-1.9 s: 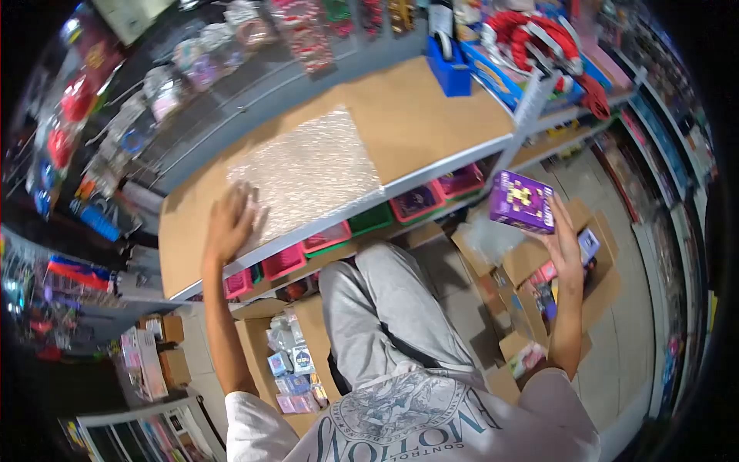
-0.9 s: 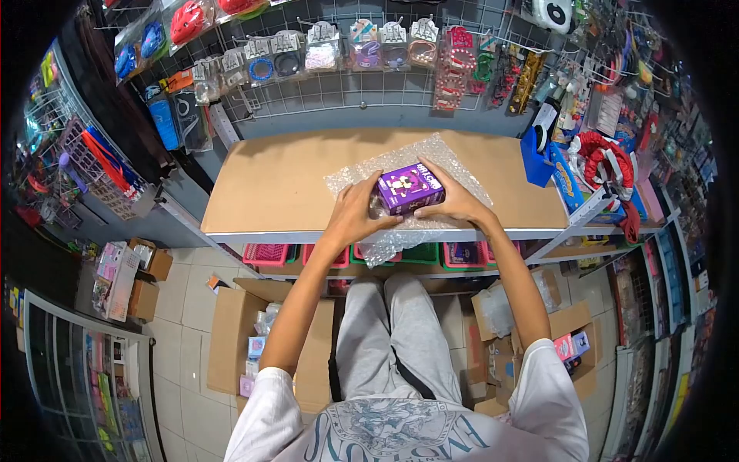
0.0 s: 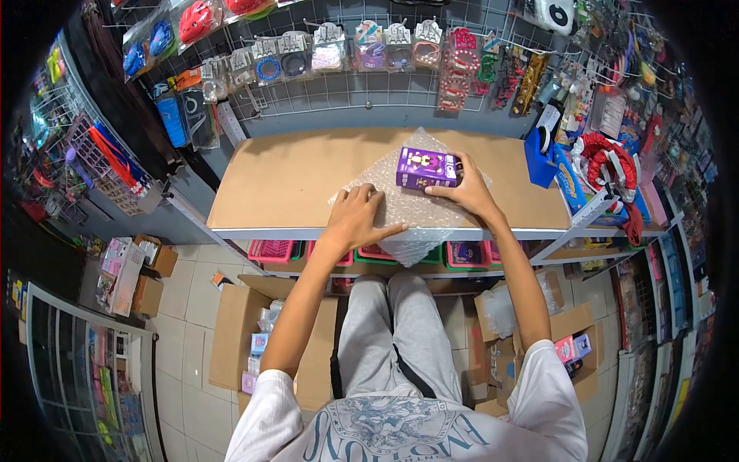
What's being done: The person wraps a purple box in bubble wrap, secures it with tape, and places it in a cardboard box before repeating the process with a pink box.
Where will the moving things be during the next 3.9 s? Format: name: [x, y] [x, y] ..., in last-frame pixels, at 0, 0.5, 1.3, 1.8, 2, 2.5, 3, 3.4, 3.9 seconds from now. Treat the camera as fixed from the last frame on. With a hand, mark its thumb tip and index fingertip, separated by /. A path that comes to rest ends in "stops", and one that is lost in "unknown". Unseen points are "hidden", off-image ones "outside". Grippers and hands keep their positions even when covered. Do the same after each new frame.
purple box: [427, 170] [425, 187] [425, 185] [427, 184] [426, 184] [426, 184] [419, 184] stops
bubble wrap sheet: [413, 196] [419, 197] [417, 196] [417, 196] [417, 196] [417, 197] [419, 176] stops
left hand: [401, 231]/[379, 194] [403, 213]/[397, 162] [407, 205]/[413, 176] [407, 206]/[413, 176] [406, 205]/[414, 176] [406, 204]/[417, 183] [401, 191]/[405, 176] [404, 176]/[391, 157] [401, 171]/[401, 147]
right hand: [430, 193]/[450, 152] [428, 212]/[447, 167] [439, 211]/[450, 171] [442, 208]/[451, 170] [441, 209]/[450, 173] [427, 267]/[417, 244] [431, 178]/[434, 170] [422, 165]/[428, 162] [421, 167]/[426, 165]

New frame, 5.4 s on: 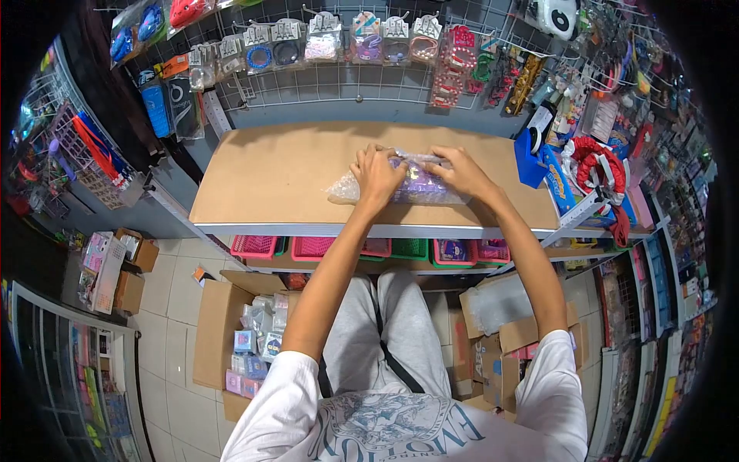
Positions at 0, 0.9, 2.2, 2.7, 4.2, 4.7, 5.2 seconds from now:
left hand: [403, 162]/[396, 155] [395, 168]/[402, 157] [398, 198]/[412, 186] [409, 201]/[407, 193] stops
right hand: [425, 168]/[427, 160] [422, 196]/[420, 180] [422, 203]/[419, 192] [422, 206]/[422, 190] [543, 159]/[549, 159] [540, 167]/[545, 166] [541, 167]/[541, 167]

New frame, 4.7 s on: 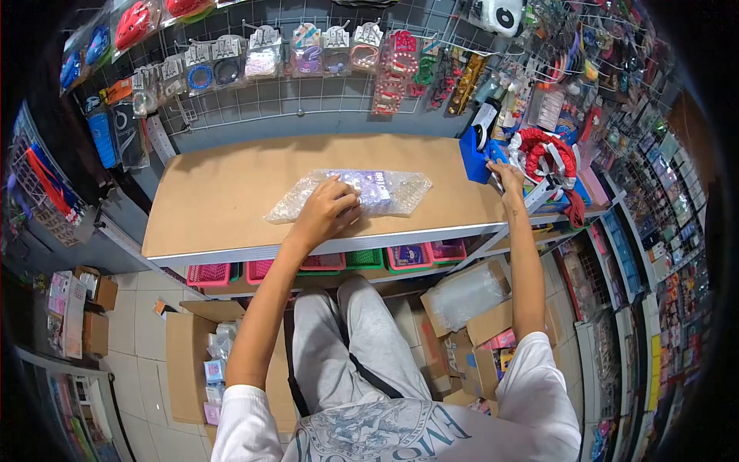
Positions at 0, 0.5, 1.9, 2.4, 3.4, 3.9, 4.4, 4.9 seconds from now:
bubble wrap sheet: [356, 192] [357, 192] [354, 192] [351, 192] [350, 192] [351, 192] [352, 190] [350, 209]
piece of clear tape: [487, 162] [485, 165] [378, 211] [365, 213] [364, 208] hidden hidden hidden
left hand: [358, 211]/[352, 205] [358, 210]/[354, 204] [357, 214]/[353, 204] [356, 214]/[354, 204] [355, 213]/[354, 204] [358, 210]/[355, 201] [325, 199]/[335, 189] [320, 219]/[338, 201]
right hand: [488, 163]/[493, 161] [489, 163]/[488, 163] [381, 215]/[379, 210] [370, 215]/[385, 211] [367, 213]/[383, 215] [395, 181]/[406, 177] [373, 181]/[369, 178] [381, 221]/[376, 206]

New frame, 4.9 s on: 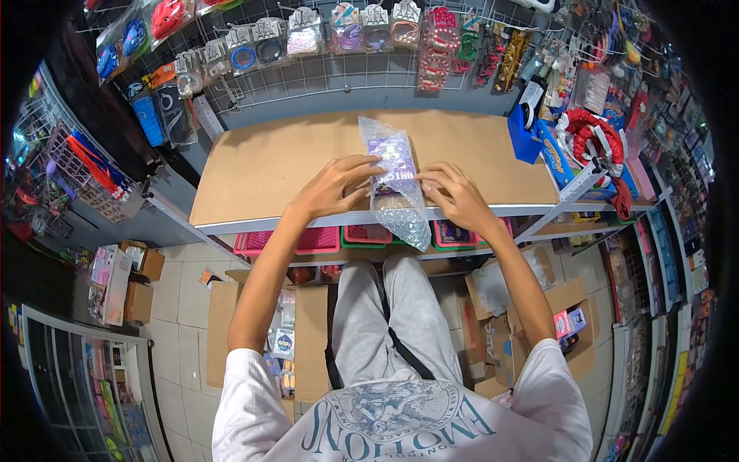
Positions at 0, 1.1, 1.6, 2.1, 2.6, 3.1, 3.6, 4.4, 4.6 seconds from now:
bubble wrap sheet: [395, 180] [392, 168] [390, 161] stops
left hand: [366, 190]/[383, 172] [385, 197]/[396, 178] [385, 197]/[395, 182] [392, 201]/[390, 176] [390, 185]/[385, 171] [389, 176]/[379, 177] [401, 170]/[387, 165] [405, 174]/[391, 171] [404, 174]/[392, 171]
right hand: [425, 193]/[420, 178] [421, 214]/[413, 199] [421, 198]/[415, 186] [415, 185]/[412, 173] [407, 171]/[408, 166] [403, 163]/[400, 163] [402, 161]/[403, 157] stops

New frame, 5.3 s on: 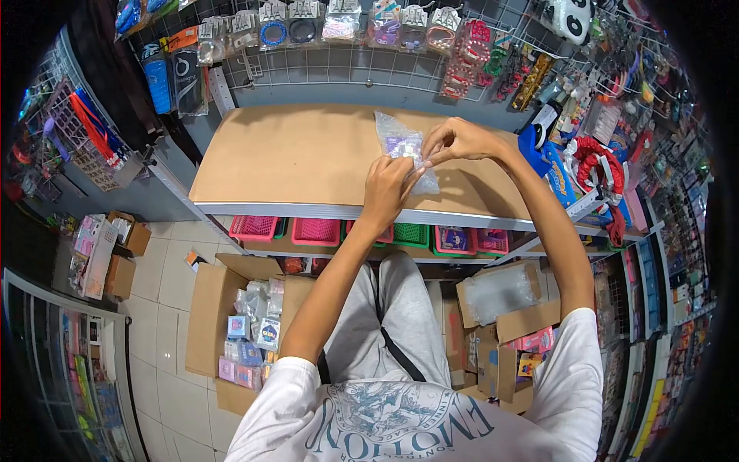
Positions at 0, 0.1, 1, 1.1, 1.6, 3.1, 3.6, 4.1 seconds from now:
purple box: [409, 162] [408, 162] [410, 162] [411, 162] [413, 164] [426, 186] [418, 181] [420, 180]
bubble wrap sheet: [406, 156] [406, 156] [408, 157] [409, 157] [411, 158] [437, 188] [426, 203] [427, 203]
left hand: [422, 173]/[409, 173] [421, 172]/[407, 173] [415, 170]/[403, 159] [412, 171]/[400, 156] [408, 170]/[407, 159] [398, 197]/[413, 180] [384, 171]/[401, 163] [403, 201]/[409, 164]
right hand: [429, 166]/[428, 159] [429, 167]/[430, 161] [420, 157]/[420, 134] [419, 157]/[422, 136] [418, 158]/[423, 143] [428, 195]/[445, 178] [451, 197]/[442, 184] [468, 221]/[449, 199]

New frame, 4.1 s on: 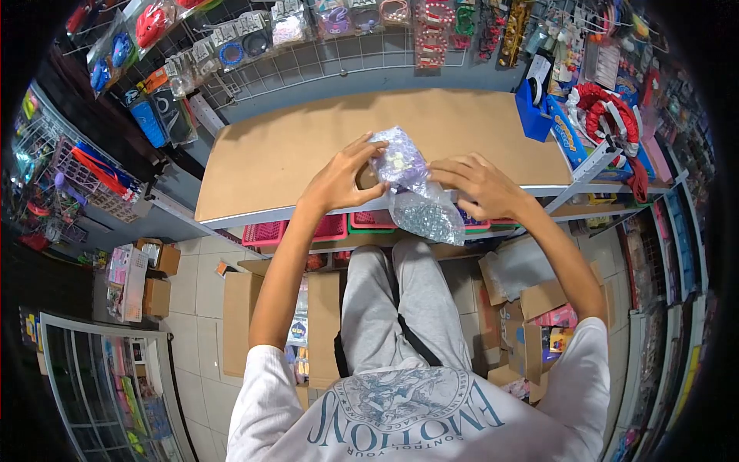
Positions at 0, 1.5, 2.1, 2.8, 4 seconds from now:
bubble wrap sheet: [411, 185] [405, 173] [401, 172] [397, 162] [398, 160]
left hand: [385, 187]/[385, 148] [387, 196]/[402, 167] [395, 196]/[402, 167] [394, 198]/[398, 167] [407, 186]/[403, 161]
right hand: [461, 198]/[433, 177] [444, 190]/[425, 187] [435, 195]/[418, 192] [423, 192]/[415, 180] [440, 187]/[439, 173]

